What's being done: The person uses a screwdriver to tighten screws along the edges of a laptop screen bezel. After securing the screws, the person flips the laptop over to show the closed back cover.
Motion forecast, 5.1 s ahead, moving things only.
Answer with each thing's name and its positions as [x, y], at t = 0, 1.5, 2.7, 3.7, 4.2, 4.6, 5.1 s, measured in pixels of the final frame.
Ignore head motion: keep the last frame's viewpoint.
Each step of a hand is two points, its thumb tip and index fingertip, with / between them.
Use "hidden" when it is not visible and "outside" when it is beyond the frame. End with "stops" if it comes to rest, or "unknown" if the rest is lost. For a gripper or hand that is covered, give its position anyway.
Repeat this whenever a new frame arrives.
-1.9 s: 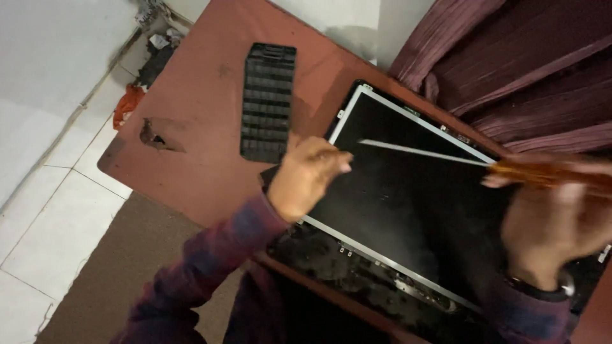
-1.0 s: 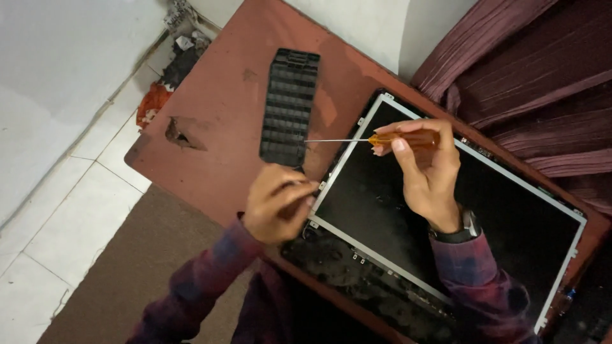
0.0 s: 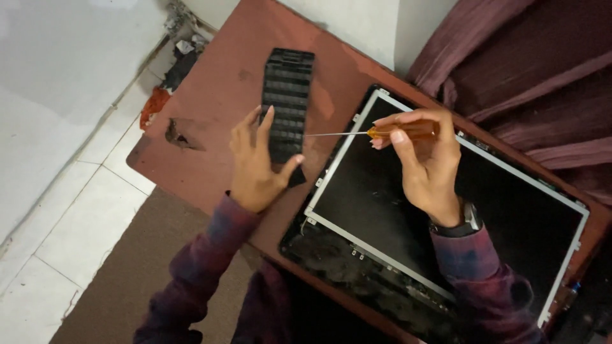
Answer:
orange-handled screwdriver: [384, 132] [562, 152] [359, 100] [553, 261] [571, 321] outside outside
left hand: [301, 154]/[272, 110] [372, 173]/[382, 181] [298, 161]/[260, 119] [358, 180]/[382, 176] [406, 212]/[409, 214] [468, 256]/[472, 252] [502, 249]/[507, 248]
right hand: [397, 132]/[403, 120] outside [368, 81]/[372, 77] [571, 274]/[610, 271] [597, 335]/outside outside outside

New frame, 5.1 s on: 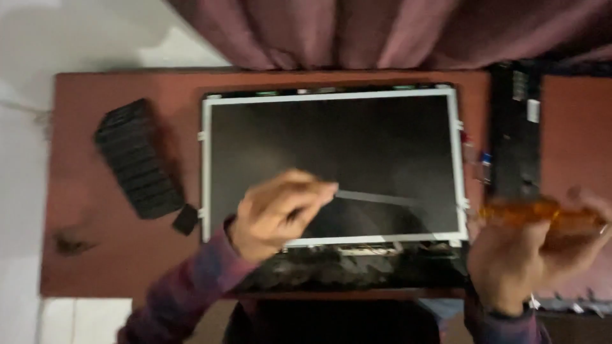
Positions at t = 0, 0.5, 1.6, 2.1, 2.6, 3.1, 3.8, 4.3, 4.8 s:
orange-handled screwdriver: [502, 211] outside outside [564, 3] [523, 15] outside [586, 83] [571, 109] [579, 118]
laptop with exposed screen panel: [332, 182] [332, 182] [332, 182] [332, 182] [332, 182] [332, 182] [319, 204] [331, 219] [331, 219]
left hand: [327, 198]/[322, 198] [425, 79]/[464, 64] [416, 94]/[448, 68] [419, 94]/[450, 67] [479, 73]/[492, 33] [519, 48]/[516, 5] [437, 162]/[434, 137] [524, 163]/[535, 96] [572, 151]/[586, 79]
right hand: [546, 204]/[571, 203] outside [541, 1]/outside outside outside outside [597, 104]/[593, 64] [513, 112]/[605, 129] [561, 107]/outside

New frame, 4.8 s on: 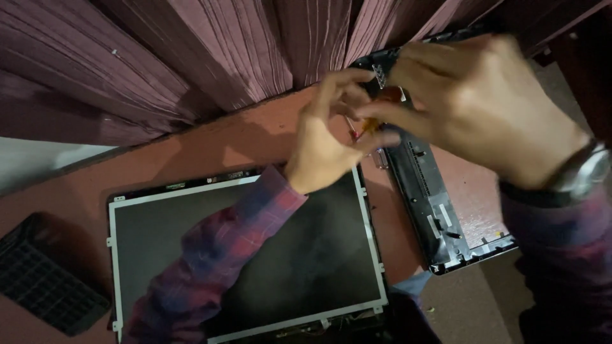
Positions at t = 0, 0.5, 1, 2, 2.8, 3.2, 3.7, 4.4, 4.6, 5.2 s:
orange-handled screwdriver: [375, 115] [382, 86] [385, 101] [376, 121] [366, 122] [398, 114] [235, 263] [240, 258] [260, 243] [279, 233]
left hand: [393, 137]/[369, 80] [390, 123]/[369, 67] [385, 130]/[381, 88] [394, 145]/[381, 105] [389, 138]/[389, 122] [290, 321]/[306, 274] [315, 279]/[306, 255] [188, 326]/[167, 311] [188, 289]/[169, 270] [177, 286]/[177, 283]
right hand: [358, 110]/[415, 100] [348, 92]/[399, 73] [375, 112]/[385, 83] [362, 109]/[415, 98] [379, 120]/[372, 103] [395, 133]/[393, 109] [251, 267]/[240, 258] [249, 263]/[262, 243] [266, 248]/[275, 228] [276, 231]/[279, 218]

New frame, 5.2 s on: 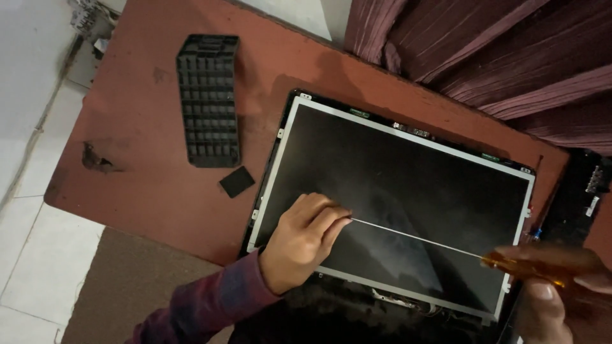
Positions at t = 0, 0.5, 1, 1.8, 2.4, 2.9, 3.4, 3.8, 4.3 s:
orange-handled screwdriver: [512, 266] [462, 208] [460, 180] [443, 142] [375, 63] [362, 53] [335, 35] [328, 23] [325, 16]
left hand: [348, 219]/[349, 216] [316, 183]/[319, 178] [302, 147]/[296, 148] [302, 138]/[294, 143] [313, 101]/[308, 93] [297, 114]/[306, 99] [300, 114]/[303, 99] [301, 119]/[304, 100] [346, 45]/outside
right hand: [527, 267]/[512, 251] [472, 213]/[477, 186] [476, 171]/[451, 168] [462, 131]/[498, 115] [373, 53]/[417, 20] [354, 45]/[393, 13] [336, 29]/outside outside outside

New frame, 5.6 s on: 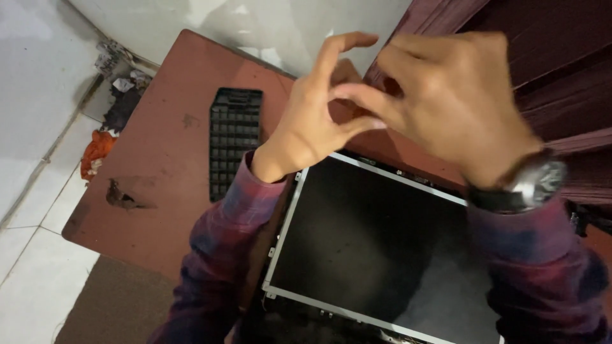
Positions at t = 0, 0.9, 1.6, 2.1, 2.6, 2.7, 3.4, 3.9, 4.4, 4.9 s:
orange-handled screwdriver: [387, 86] [389, 90] [383, 91] [375, 86] [367, 92] [369, 90] [492, 229] [512, 232] [530, 285] [527, 289]
left hand: [394, 124]/[374, 44] [385, 123]/[374, 61] [388, 130]/[374, 42] [379, 120]/[370, 38] [375, 116]/[365, 37] [367, 112]/[364, 33] [392, 188]/[415, 123] [371, 244]/[373, 213] [379, 255]/[382, 249] [376, 264]/[381, 259]
right hand: [341, 91]/[392, 81] [351, 116]/[398, 71] [339, 95]/[395, 83] [336, 89]/[391, 79] [351, 92]/[374, 88] [343, 94]/[365, 77] [504, 230]/[550, 197] [527, 234]/[575, 206] [569, 301]/[523, 270] [573, 312]/[537, 278]

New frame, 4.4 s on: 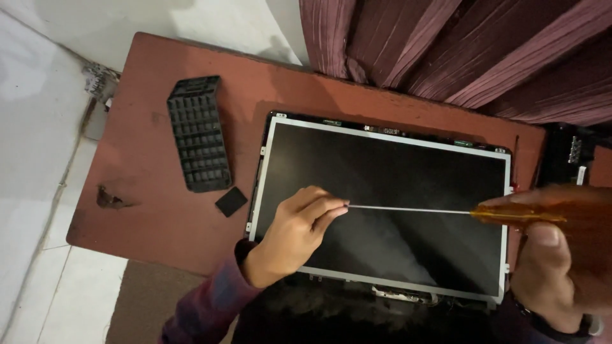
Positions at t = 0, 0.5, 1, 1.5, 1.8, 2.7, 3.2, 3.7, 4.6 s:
orange-handled screwdriver: [499, 214] [507, 222] [385, 272] [287, 287] [277, 288] [220, 319] outside [206, 283] [233, 192]
laptop with exposed screen panel: [381, 222] [381, 222] [381, 222] [381, 222] [381, 222] [381, 222] [364, 225] [369, 207] [322, 226]
left hand: [343, 211]/[344, 204] [337, 220]/[338, 213] [278, 267]/[274, 264] [246, 267]/[240, 264] [247, 265]/[241, 263] outside/[153, 312] [287, 340]/[226, 273] [295, 286]/[250, 241] [268, 201]/[240, 199]
right hand: [535, 222]/[495, 202] [550, 235]/[520, 209] [405, 291]/[404, 256] [309, 311]/[290, 276] [305, 317]/[273, 271] outside/[221, 341] outside/[164, 340] [233, 284]/[192, 285] [187, 227]/[261, 187]

